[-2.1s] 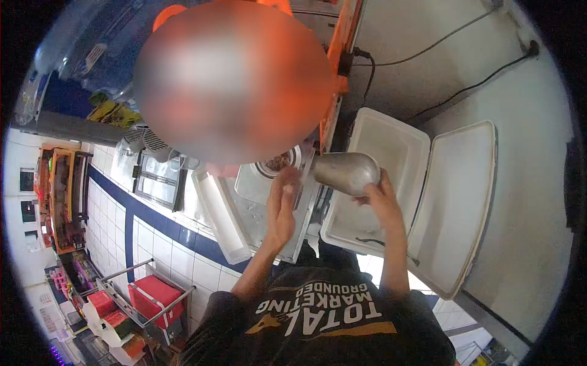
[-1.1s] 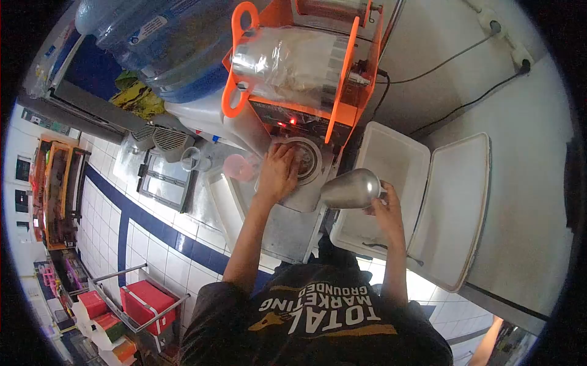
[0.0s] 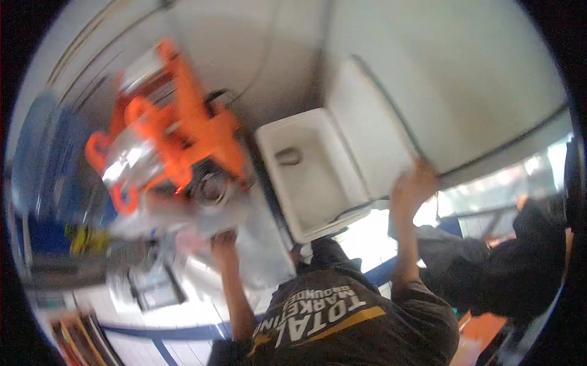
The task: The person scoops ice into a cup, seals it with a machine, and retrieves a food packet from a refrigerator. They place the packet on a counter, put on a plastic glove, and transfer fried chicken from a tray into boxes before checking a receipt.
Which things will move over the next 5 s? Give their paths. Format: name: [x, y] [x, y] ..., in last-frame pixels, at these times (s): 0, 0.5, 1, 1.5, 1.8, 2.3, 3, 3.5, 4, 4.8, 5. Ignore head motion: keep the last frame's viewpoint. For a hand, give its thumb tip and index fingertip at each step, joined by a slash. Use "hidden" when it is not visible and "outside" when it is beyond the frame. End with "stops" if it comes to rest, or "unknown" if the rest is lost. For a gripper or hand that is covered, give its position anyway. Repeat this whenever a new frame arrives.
gray cooler lid with white underside: [374, 128] [325, 151] [313, 173] [317, 183] stops
sliding metal cup-holder tray of the sealer: [217, 206] [209, 188] [208, 190] [210, 187] [213, 191] hidden hidden hidden hidden hidden hidden
left hand: [230, 235]/[230, 230] [209, 191]/[211, 188] [206, 193]/[209, 191] [211, 199]/[214, 191] [272, 229]/[274, 229] [382, 239]/[385, 235] [398, 243]/[400, 239] [406, 242]/[408, 240] [401, 241]/[404, 238] [400, 237]/[401, 235] [401, 235]/[403, 233]
right hand: [404, 174]/[421, 160] [341, 219]/[342, 201] [294, 240]/[291, 218] [323, 237]/[325, 227] [417, 219]/[418, 213] [513, 149]/[520, 149] [517, 144]/[529, 156] [510, 187]/[515, 187] [502, 188]/[506, 187] [491, 183]/[493, 181] [502, 168]/[506, 166]

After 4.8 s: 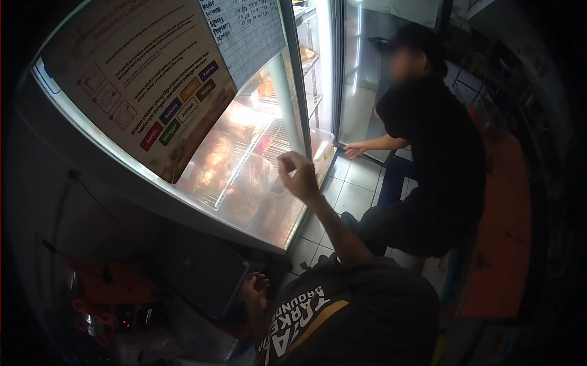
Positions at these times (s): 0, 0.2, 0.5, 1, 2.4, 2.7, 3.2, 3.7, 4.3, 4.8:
glass refrigerator door with posters: [216, 128] [216, 128] [222, 120] [295, 104] outside outside outside outside [312, 123] [251, 155]
orange sauce packet: hidden hidden hidden hidden [131, 117] [122, 120] [94, 106] [257, 21] [480, 164] [457, 233]
left hand: [253, 277]/[256, 273] [255, 275]/[257, 271] [270, 264]/[272, 260] [360, 202]/[357, 193] [359, 302]/[344, 315] [353, 303]/[339, 312] [348, 304]/[337, 307] [347, 278]/[338, 277] [340, 84]/[326, 82] [380, 220]/[374, 199]
right hand: [281, 161]/[281, 157] [306, 119]/[310, 109] [301, 83]/[303, 77] [377, 124]/[375, 106] [88, 105]/[98, 106] [87, 109]/[99, 114] [84, 63]/[82, 68] [303, 4]/[286, 5] [484, 174]/[479, 179] [474, 237]/[469, 236]

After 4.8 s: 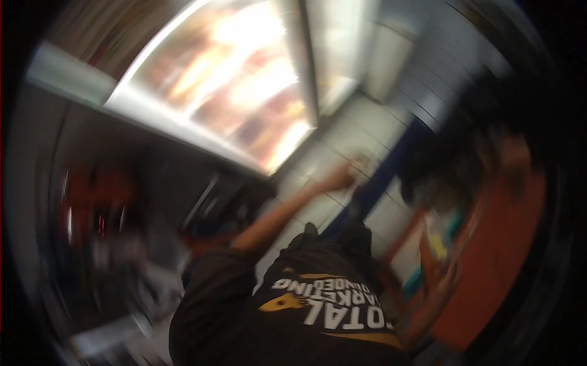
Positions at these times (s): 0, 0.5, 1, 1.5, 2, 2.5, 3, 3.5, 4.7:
orange sauce packet: [435, 242] [216, 246] [131, 201] [163, 237] [166, 244] stops
left hand: [348, 179]/[350, 151] [239, 250]/[219, 232] [174, 275]/[163, 269] [142, 278]/[137, 277] [125, 230]/[125, 228] [79, 256]/[77, 254] [104, 265]/[100, 263] [105, 264]/[101, 262] [106, 255]/[100, 254]
right hand: [453, 259]/[450, 252] [231, 239]/[231, 238] [144, 197]/[144, 195] [171, 227]/[171, 225] [140, 227]/[139, 219] [71, 216]/[65, 215] [96, 209]/[90, 208] [104, 213]/[98, 210] [123, 212]/[126, 215]

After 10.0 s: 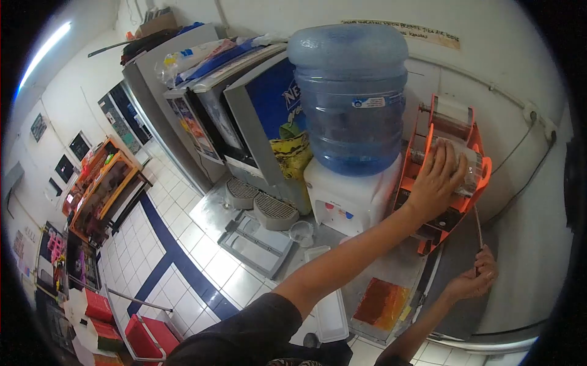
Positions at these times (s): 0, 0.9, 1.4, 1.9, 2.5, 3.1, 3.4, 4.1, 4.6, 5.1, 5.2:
clear plastic drink cup: hidden hidden hidden [412, 239] [418, 241] [362, 305] [360, 293] [341, 295] [313, 305] [310, 306] [303, 304]
sliding metal cup-holder tray of the sealer: [416, 232] [416, 232] [416, 232] [404, 256] [405, 261] stops
sealer lever with black grip: [481, 261] [508, 106] hidden hidden hidden hidden hidden hidden hidden hidden hidden
long white plastic tray: [327, 297] [327, 297] [327, 297] [327, 297] [327, 297] [325, 290] [327, 294] [245, 241] stops
left hand: [457, 190]/[462, 154] [456, 193]/[462, 155] [454, 197]/[469, 158] [438, 209]/[458, 184] [418, 254]/[414, 220] [338, 305]/[320, 290] [317, 313]/[308, 308] [244, 252]/[235, 253] [285, 310]/[286, 285] [312, 320]/[308, 290] [308, 317]/[303, 289]
right hand: [491, 273]/[481, 265] [514, 95]/[516, 98] [421, 237]/[416, 235] [401, 282]/[398, 277] [424, 260]/[417, 257] [348, 312]/[366, 296] [346, 299]/[364, 285] [327, 300]/[348, 286] [301, 307]/[322, 298] [303, 317]/[320, 297] [321, 322]/[336, 303]

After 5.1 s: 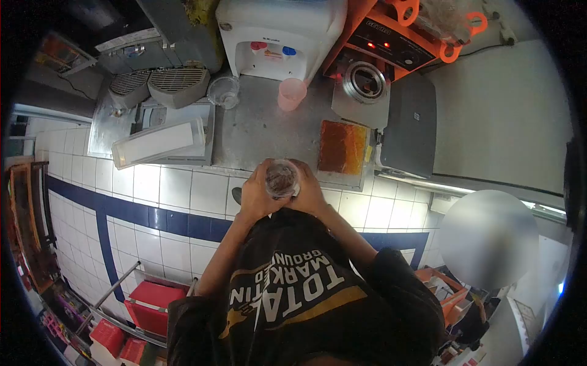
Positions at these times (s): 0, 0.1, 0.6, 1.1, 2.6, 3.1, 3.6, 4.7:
clear plastic drink cup: [281, 178] [271, 180] [118, 259] [52, 299] hidden [42, 299] [50, 316] hidden
left hand: [291, 194]/[269, 159] [285, 193]/[263, 161] [150, 241]/[130, 239] [57, 289]/[53, 296] unknown
right hand: [279, 195]/[287, 163] [297, 191]/[305, 163] [172, 225]/[161, 216] [104, 226]/[102, 222] unknown

